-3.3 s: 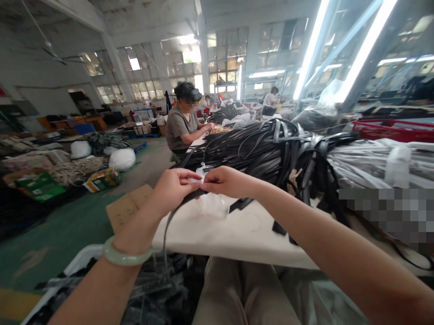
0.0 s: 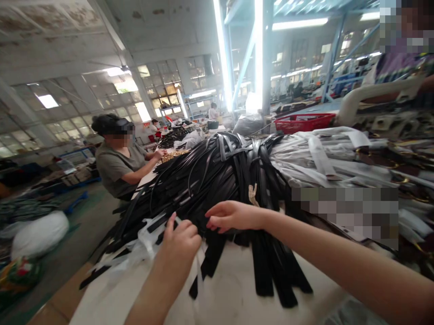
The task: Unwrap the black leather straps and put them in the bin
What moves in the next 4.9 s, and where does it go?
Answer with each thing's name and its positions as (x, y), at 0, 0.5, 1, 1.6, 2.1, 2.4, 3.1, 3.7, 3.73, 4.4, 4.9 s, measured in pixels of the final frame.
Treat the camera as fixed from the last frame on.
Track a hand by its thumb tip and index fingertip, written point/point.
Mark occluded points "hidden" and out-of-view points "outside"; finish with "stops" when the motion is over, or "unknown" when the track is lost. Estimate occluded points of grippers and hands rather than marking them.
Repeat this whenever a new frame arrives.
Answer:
clear plastic sleeve: (199, 275) (202, 230) (212, 252) (206, 258) (208, 261) (210, 256) (201, 260) (183, 265) (182, 267) (184, 268) (184, 273)
black leather strap: hidden hidden hidden hidden hidden hidden hidden (215, 182) (214, 183) (216, 204) (222, 196)
left hand: (192, 239)/(201, 250) (204, 251)/(211, 257) (210, 239)/(206, 244) (204, 245)/(197, 249) (206, 246)/(200, 249) (208, 239)/(204, 244) (207, 244)/(201, 246) (194, 236)/(193, 243) (193, 236)/(193, 242) (196, 236)/(190, 249) (199, 240)/(191, 252)
right hand: (209, 227)/(206, 227) (204, 231)/(202, 228) (201, 233)/(205, 232) (205, 234)/(211, 230) (208, 241)/(197, 223) (207, 236)/(203, 232) (203, 246)/(211, 248) (206, 186)/(216, 194) (205, 189)/(215, 196) (208, 230)/(204, 229) (206, 213)/(205, 214)

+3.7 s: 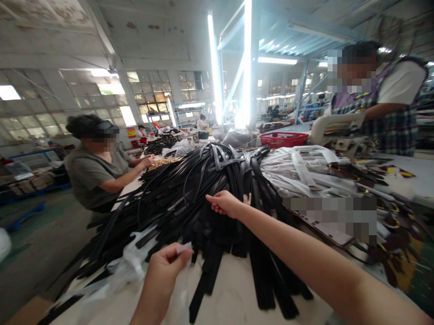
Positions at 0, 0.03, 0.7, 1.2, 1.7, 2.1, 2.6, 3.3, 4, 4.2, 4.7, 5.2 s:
clear plastic sleeve: (182, 284) (181, 286) (184, 287) (182, 294) (183, 297) (186, 289) (187, 290) (197, 290) (201, 294) (200, 297) (197, 293) (198, 290)
black leather strap: (213, 191) (212, 193) (216, 213) (225, 205) (224, 206) (223, 205) (220, 208) (211, 230) (210, 241) (206, 247) stops
left hand: (194, 249)/(191, 257) (194, 249)/(191, 256) (196, 249)/(188, 265) (198, 253)/(188, 269) (199, 254)/(188, 269) (199, 252)/(199, 262) (203, 253)/(204, 265) (206, 251)/(208, 260) (208, 251)/(208, 266) (207, 251)/(208, 261) (205, 251)/(207, 266) (205, 253)/(205, 270)
right hand: (203, 195)/(214, 204) (202, 198)/(213, 205) (209, 242)/(204, 241) (210, 222)/(206, 224) (209, 224)/(205, 226) (207, 227)/(204, 229) (203, 240)/(200, 243) (199, 245)/(192, 260) (211, 216)/(206, 226) (202, 249)/(194, 254) (200, 246)/(193, 255) (207, 228)/(198, 231)

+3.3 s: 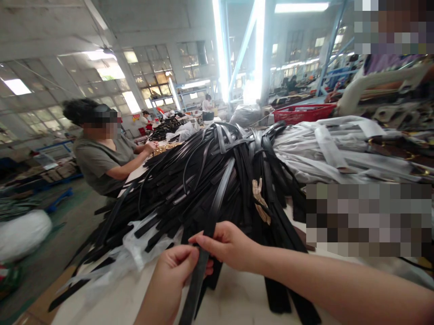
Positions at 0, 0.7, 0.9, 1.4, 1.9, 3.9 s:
clear plastic sleeve: (193, 293) (198, 299) (196, 303) (194, 297) (195, 293) hidden
black leather strap: (212, 224) (210, 236) (205, 245) (207, 243) (205, 244) (198, 316)
left hand: (205, 249)/(208, 256) (207, 250)/(209, 263) (206, 250)/(208, 258) (204, 250)/(208, 263) (204, 251)/(205, 268) outside
right hand: (195, 244)/(189, 257) (210, 208)/(205, 219) (197, 250)/(191, 252) (196, 245)/(191, 251) (204, 224)/(196, 225) outside/(197, 313)

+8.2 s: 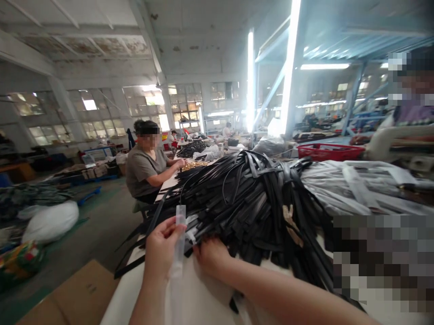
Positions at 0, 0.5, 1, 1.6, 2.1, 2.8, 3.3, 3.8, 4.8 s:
clear plastic sleeve: (178, 266) (217, 233) (231, 248) (230, 257) (218, 248) (218, 244) (220, 248) (219, 249) (208, 287)
black leather strap: hidden hidden hidden hidden hidden (242, 215) (239, 219) (233, 226) (236, 232)
clear plastic sleeve: (210, 287) (246, 282) stops
left hand: (181, 226)/(175, 219) (224, 241)/(211, 239) (235, 249)/(227, 242) (234, 248)/(232, 242) (220, 239)/(216, 228) (222, 239)/(213, 228) (221, 237)/(216, 225) (221, 237)/(216, 224) (224, 241)/(220, 229)
right hand: (191, 250)/(197, 242) (220, 232)/(215, 233) (227, 239)/(236, 244) (230, 257)/(238, 263) (241, 229)/(235, 227) (253, 211)/(250, 212) (245, 213)/(243, 217) (240, 224)/(240, 227) (240, 230)/(243, 231)

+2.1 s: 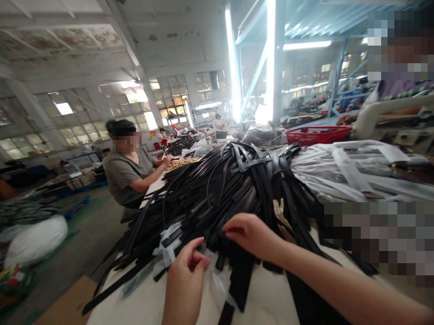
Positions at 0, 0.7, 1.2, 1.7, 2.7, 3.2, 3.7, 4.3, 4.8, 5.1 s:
clear plastic sleeve: (205, 266) (205, 262) (207, 266) (206, 269) (190, 324) outside outside outside hidden outside
black leather strap: hidden (235, 218) (228, 228) (222, 237) (226, 242) (228, 246) (218, 289) (211, 322) (200, 323) (201, 314)
left hand: (207, 256)/(203, 240) (208, 256)/(200, 240) (207, 253)/(203, 236) (208, 253)/(202, 235) (212, 257)/(207, 241) (215, 260)/(212, 247) (208, 294)/(209, 281) outside outside outside
right hand: (232, 238)/(225, 236) (247, 213)/(244, 214) (235, 220)/(234, 224) (229, 235)/(230, 237) (231, 240)/(235, 240) (234, 245)/(239, 246) (232, 278)/(237, 278) (236, 310)/(242, 308) (235, 279)/(241, 282) outside

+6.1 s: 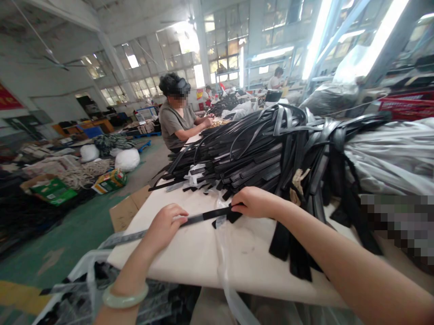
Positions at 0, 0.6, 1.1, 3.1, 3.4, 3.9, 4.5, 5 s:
clear plastic sleeve: (125, 238) (131, 263) (134, 273) (155, 249) (167, 238) (159, 239) (166, 242) (161, 247)
black leather strap: (203, 217) (206, 202) (188, 231) (179, 232) (203, 216) (205, 209) (210, 211) (207, 208)
left hand: (188, 215)/(191, 216) (194, 209)/(197, 214) (125, 248)/(120, 242) (143, 234)/(142, 223) (196, 215)/(194, 220) (199, 210)/(197, 217) (209, 209)/(209, 216) (204, 208)/(206, 213)
right hand: (236, 209)/(240, 213) (235, 202)/(237, 207) (236, 201)/(238, 205) (205, 240)/(191, 216) (226, 201)/(226, 198) (218, 206)/(220, 207) (219, 205)/(224, 207) (224, 201)/(230, 204)

